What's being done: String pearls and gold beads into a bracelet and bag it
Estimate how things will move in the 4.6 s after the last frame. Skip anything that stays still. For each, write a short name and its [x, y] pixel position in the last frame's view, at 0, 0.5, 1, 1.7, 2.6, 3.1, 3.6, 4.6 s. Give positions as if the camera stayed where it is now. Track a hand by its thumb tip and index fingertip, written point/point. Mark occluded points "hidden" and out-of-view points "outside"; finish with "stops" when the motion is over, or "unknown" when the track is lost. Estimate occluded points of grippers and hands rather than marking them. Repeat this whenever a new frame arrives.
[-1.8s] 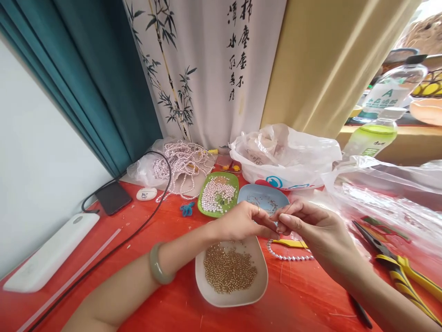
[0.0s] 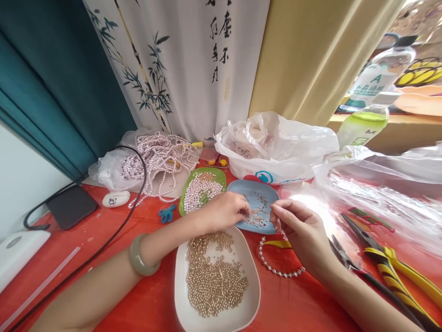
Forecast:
pearl and gold bead bracelet strand: [271, 269] [276, 268] [277, 269] [276, 269] [280, 279] [277, 283] [278, 286] [271, 276]
left hand: [244, 214]/[251, 219] [237, 205]/[240, 212] [239, 213]/[242, 218] [237, 211]/[241, 212] [257, 203]/[253, 199] [261, 210]/[256, 205] [261, 212]/[255, 207] [219, 196]/[224, 198]
right hand: [272, 206]/[273, 214] [278, 203]/[277, 211] [276, 203]/[276, 212] [276, 204]/[275, 211] [270, 215]/[271, 228] [262, 220]/[266, 236] [261, 222]/[267, 237] [257, 220]/[254, 229]

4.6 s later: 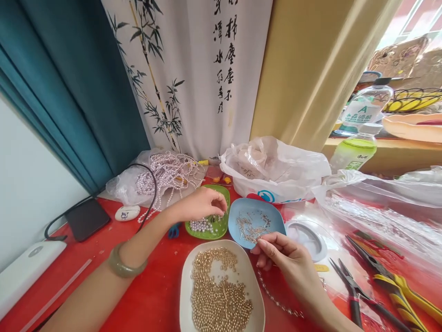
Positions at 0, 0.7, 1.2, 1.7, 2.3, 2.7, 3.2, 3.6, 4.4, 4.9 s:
pearl and gold bead bracelet strand: [273, 299] [271, 305] [273, 306] [274, 307] [277, 310] [277, 310] [277, 308] [277, 308] [277, 299] [275, 295]
left hand: [223, 214]/[228, 216] [213, 201]/[216, 200] [215, 205]/[216, 205] [222, 199]/[221, 201] [246, 210]/[240, 212] [245, 206]/[238, 210] [245, 205]/[238, 208] [245, 207]/[238, 209] [246, 213]/[240, 214] [243, 234]/[242, 234]
right hand: [258, 239]/[256, 248] [254, 243]/[254, 253] [253, 242]/[253, 252] [255, 243]/[256, 255] [251, 248]/[256, 264] [252, 248]/[258, 265] [255, 245]/[257, 261] [254, 245]/[258, 260] [260, 241]/[259, 250] [261, 241]/[259, 248]

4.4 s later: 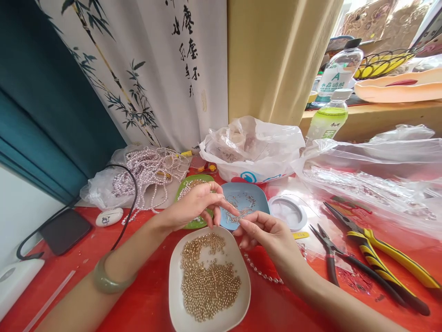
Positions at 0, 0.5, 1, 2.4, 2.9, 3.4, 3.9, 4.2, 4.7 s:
pearl and gold bead bracelet strand: [258, 270] [256, 267] [252, 262] [247, 249] [247, 250] [244, 250] [241, 249] [234, 244] [232, 243]
left hand: [225, 195]/[220, 198] [224, 216]/[224, 217] [226, 231]/[231, 229] [248, 229]/[246, 228] [248, 229]/[246, 226] [249, 227]/[246, 224] [248, 228]/[249, 222] [242, 222]/[243, 218] [242, 222]/[243, 219]
right hand: [240, 220]/[240, 229] [241, 220]/[241, 227] [243, 220]/[242, 225] [263, 194]/[256, 200] [274, 192]/[264, 196] [263, 206]/[257, 209] [270, 194]/[261, 190] [266, 200]/[266, 203] [267, 217]/[259, 226]

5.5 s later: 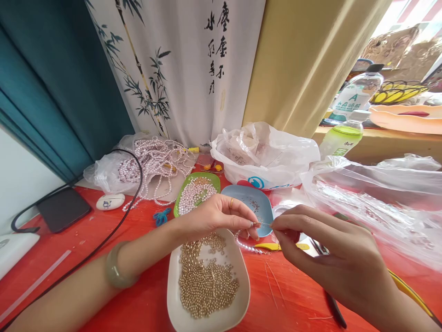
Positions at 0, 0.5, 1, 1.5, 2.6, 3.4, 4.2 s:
left hand: [255, 225]/[257, 225] [255, 226]/[256, 225] [255, 227]/[258, 226] [256, 229]/[259, 227] [259, 218]/[264, 217] [258, 219]/[263, 219] [259, 223]/[267, 218]

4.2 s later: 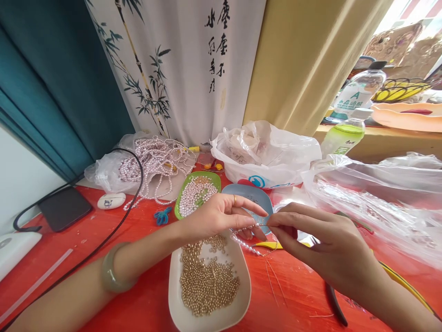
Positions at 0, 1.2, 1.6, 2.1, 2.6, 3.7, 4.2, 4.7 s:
left hand: [260, 221]/[268, 216] [255, 219]/[253, 214] [252, 219]/[257, 215] [254, 215]/[249, 208] [259, 214]/[251, 211] [255, 211]/[249, 210] [254, 215]/[252, 214] [252, 216]/[252, 219]
right hand: [276, 227]/[267, 233] [264, 223]/[259, 228] [269, 220]/[260, 227] [272, 218]/[260, 219] [264, 218]/[257, 222] [267, 217]/[252, 210] [272, 219]/[249, 209] [271, 219]/[251, 209]

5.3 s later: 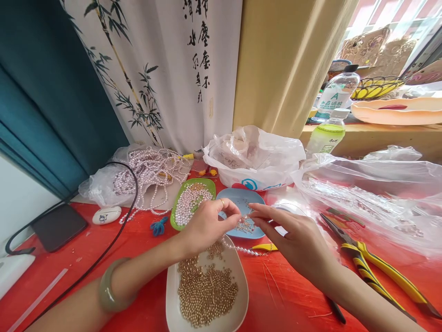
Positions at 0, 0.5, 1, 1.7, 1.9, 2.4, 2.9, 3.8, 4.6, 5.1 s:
pearl and gold bead bracelet strand: [238, 248] [238, 250] [238, 242] [240, 243] [241, 244] [247, 247] [248, 242] [245, 246] [246, 247] [247, 243]
left hand: [240, 214]/[240, 219] [239, 208]/[237, 212] [238, 206]/[237, 212] [241, 211]/[240, 214] [245, 217]/[245, 220] [242, 220]/[244, 224] [241, 225]/[242, 229] [254, 234]/[256, 227] [245, 232]/[255, 233] [241, 235]/[250, 240]
right hand: [262, 216]/[247, 209] [266, 205]/[259, 208] [263, 209]/[262, 217] [259, 215]/[256, 219] [259, 215]/[255, 220] [264, 221]/[257, 226] [278, 215]/[280, 223] [262, 219]/[263, 228] [265, 221]/[261, 228] [277, 215]/[272, 223]

